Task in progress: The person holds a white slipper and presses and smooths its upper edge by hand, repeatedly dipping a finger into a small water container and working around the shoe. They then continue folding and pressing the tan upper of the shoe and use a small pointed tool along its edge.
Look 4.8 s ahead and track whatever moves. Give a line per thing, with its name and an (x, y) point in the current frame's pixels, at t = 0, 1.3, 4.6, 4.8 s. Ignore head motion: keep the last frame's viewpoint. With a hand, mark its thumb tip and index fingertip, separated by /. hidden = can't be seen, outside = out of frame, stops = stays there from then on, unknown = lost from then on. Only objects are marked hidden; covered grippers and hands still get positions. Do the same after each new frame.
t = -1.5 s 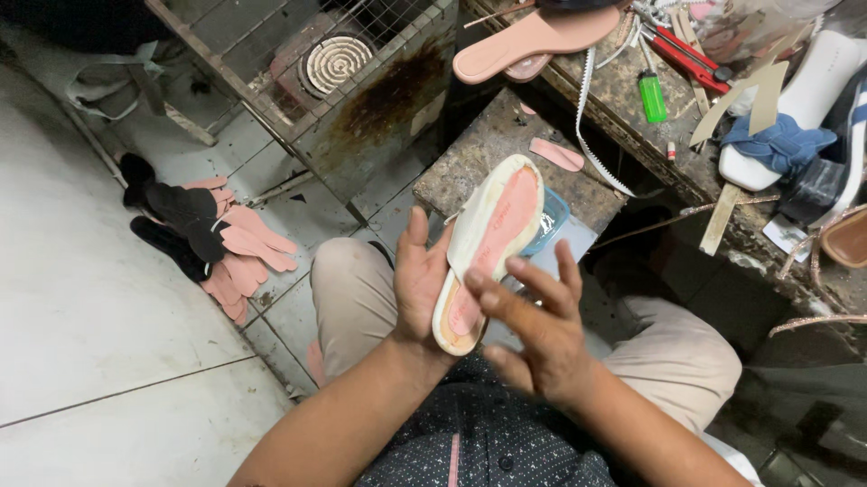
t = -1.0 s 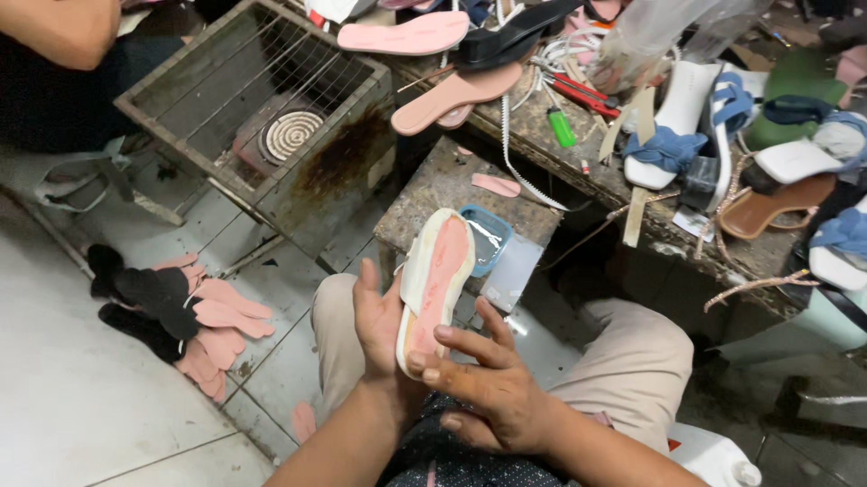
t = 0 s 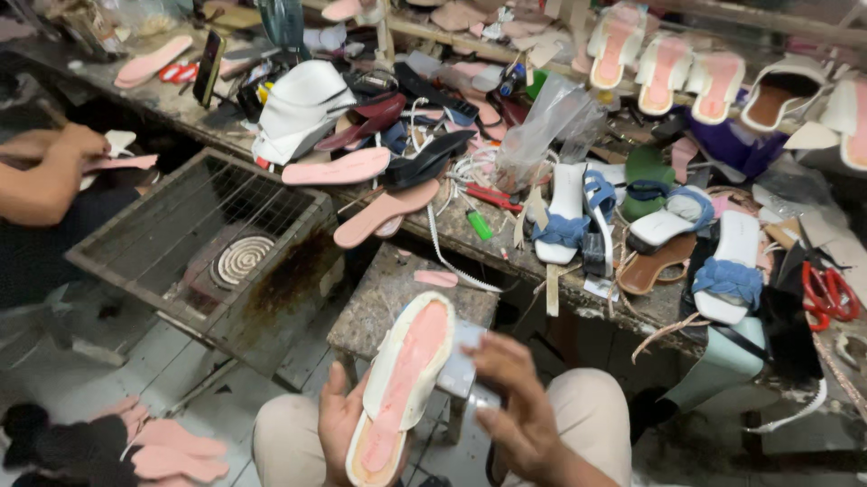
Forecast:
white slipper with pink underside: (401, 386) (438, 329) (483, 25) (483, 25)
left hand: (332, 365)/(406, 346) (380, 335)/(423, 323) (667, 189)/(696, 222) (703, 78)/(772, 129)
right hand: (482, 412)/(477, 362) (517, 405)/(522, 367) (549, 353)/(558, 339) (562, 347)/(573, 330)

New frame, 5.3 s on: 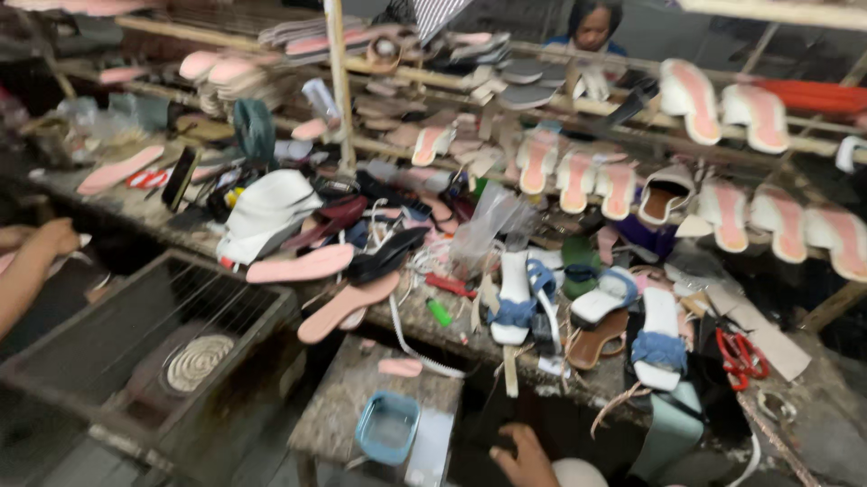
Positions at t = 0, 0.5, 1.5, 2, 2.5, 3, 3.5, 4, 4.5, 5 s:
tan mule shoe with pink underside: (383, 51) hidden hidden hidden hidden (295, 226) (300, 389) (447, 486) outside outside
left hand: (610, 358)/(715, 414) (228, 376)/(290, 372) (347, 384)/(341, 386) (345, 382)/(341, 391) (346, 407)/(342, 410) (312, 392)/(315, 397) (197, 445)/(270, 410) unknown
right hand: (475, 432)/(485, 402) (525, 469)/(524, 434) unknown

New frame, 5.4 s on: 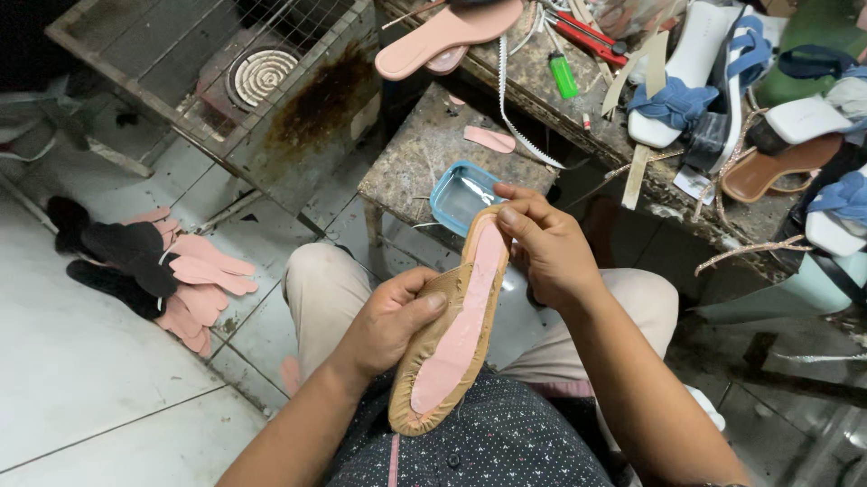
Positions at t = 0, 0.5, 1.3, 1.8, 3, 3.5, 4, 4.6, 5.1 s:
tan mule shoe with pink underside: (452, 325) (445, 309) (389, 296) (407, 306) (443, 316) (441, 319) (441, 324) (435, 315) (436, 316)
left hand: (440, 298)/(457, 292) (429, 293)/(444, 287) (354, 270)/(365, 279) (376, 273)/(389, 284) (446, 302)/(427, 323) (438, 295)/(428, 321) (429, 292)/(425, 323) (419, 283)/(418, 310) (423, 290)/(419, 319)
right hand: (506, 215)/(494, 215) (461, 260)/(491, 187) (452, 240)/(465, 186) (491, 233)/(497, 200) (488, 325)/(505, 243) (504, 309)/(520, 257) (504, 301)/(514, 258) (499, 319)/(503, 282) (486, 301)/(493, 268)

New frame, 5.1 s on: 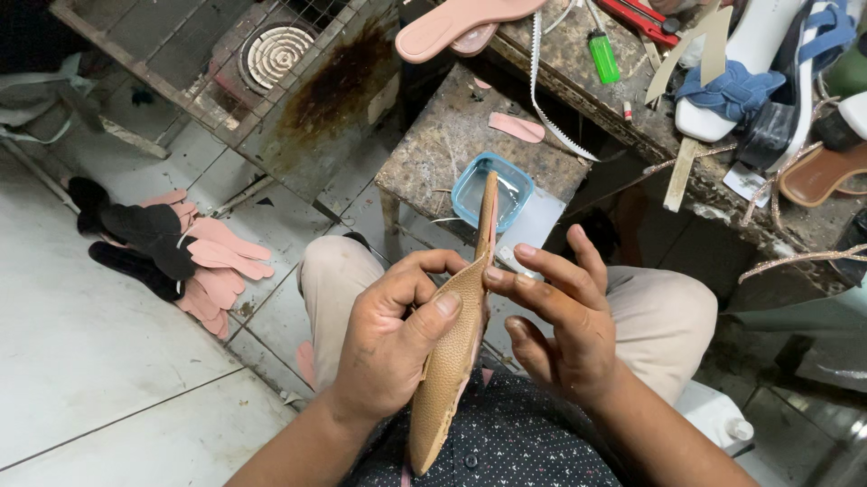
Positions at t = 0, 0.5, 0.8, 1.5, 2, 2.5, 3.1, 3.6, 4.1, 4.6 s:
tan mule shoe with pink underside: (458, 329) (457, 324) (464, 320) (469, 327) (467, 330) (465, 328) (458, 318) (428, 306) (404, 314) (439, 307)
left hand: (444, 301)/(439, 330) (449, 302)/(441, 329) (463, 315)/(446, 334) (462, 313)/(452, 337) (453, 309)/(452, 336) (451, 308)/(452, 333) (435, 293)/(443, 313) (397, 283)/(405, 303) (365, 270)/(393, 271) (401, 270)/(413, 287)
right hand: (511, 311)/(522, 279) (504, 311)/(519, 291) (496, 291)/(536, 249) (503, 289)/(551, 221) (507, 286)/(545, 225) (505, 286)/(541, 222) (495, 292)/(536, 224) (512, 260)/(541, 208) (480, 241)/(492, 190) (537, 299)/(529, 238)

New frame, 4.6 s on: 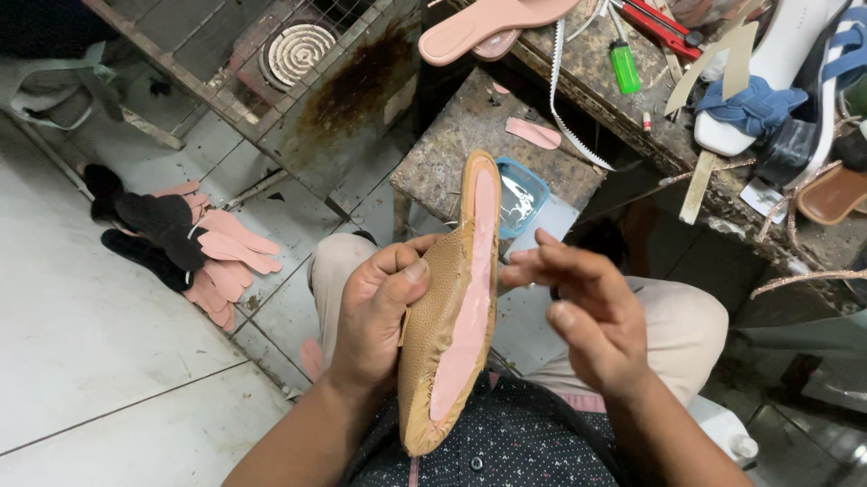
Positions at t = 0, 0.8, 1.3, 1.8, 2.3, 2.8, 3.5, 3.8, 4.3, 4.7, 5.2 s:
tan mule shoe with pink underside: (452, 308) (476, 326) (479, 327) (474, 325) (474, 326) (474, 326) (472, 316) stops
left hand: (417, 270)/(427, 287) (458, 303)/(461, 325) (469, 304)/(458, 329) (462, 299)/(459, 323) (465, 301)/(458, 326) (461, 301)/(455, 327) (461, 302)/(451, 324) stops
right hand: (550, 305)/(544, 244) (535, 362)/(554, 275) (542, 339)/(555, 267) (547, 358)/(550, 295) (537, 342)/(548, 282) (529, 348)/(541, 289) (529, 364)/(538, 310) (535, 360)/(545, 306) (525, 352)/(539, 303) (526, 378)/(537, 329) (522, 341)/(533, 301)

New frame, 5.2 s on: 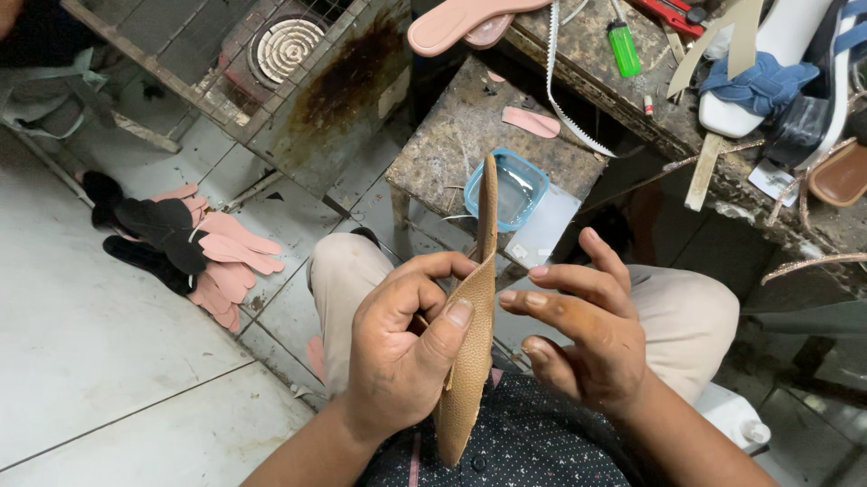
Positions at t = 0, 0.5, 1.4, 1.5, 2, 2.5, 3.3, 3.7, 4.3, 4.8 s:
tan mule shoe with pink underside: (471, 318) (470, 317) (467, 320) (465, 326) (467, 314) (468, 307) (468, 308) (460, 299) (452, 288) (443, 281)
left hand: (463, 308)/(445, 328) (461, 306)/(447, 326) (455, 301)/(446, 325) (451, 301)/(448, 325) (451, 300)/(446, 322) (456, 303)/(441, 321) (455, 299)/(441, 320) (444, 292)/(435, 314) (415, 277)/(424, 282) (369, 264)/(401, 243)
right hand: (523, 339)/(533, 299) (527, 339)/(541, 301) (527, 360)/(535, 318) (532, 356)/(539, 310) (534, 328)/(534, 283) (530, 330)/(534, 283) (515, 329)/(523, 300) (528, 362)/(523, 327) (538, 341)/(532, 298) (487, 232)/(501, 183)

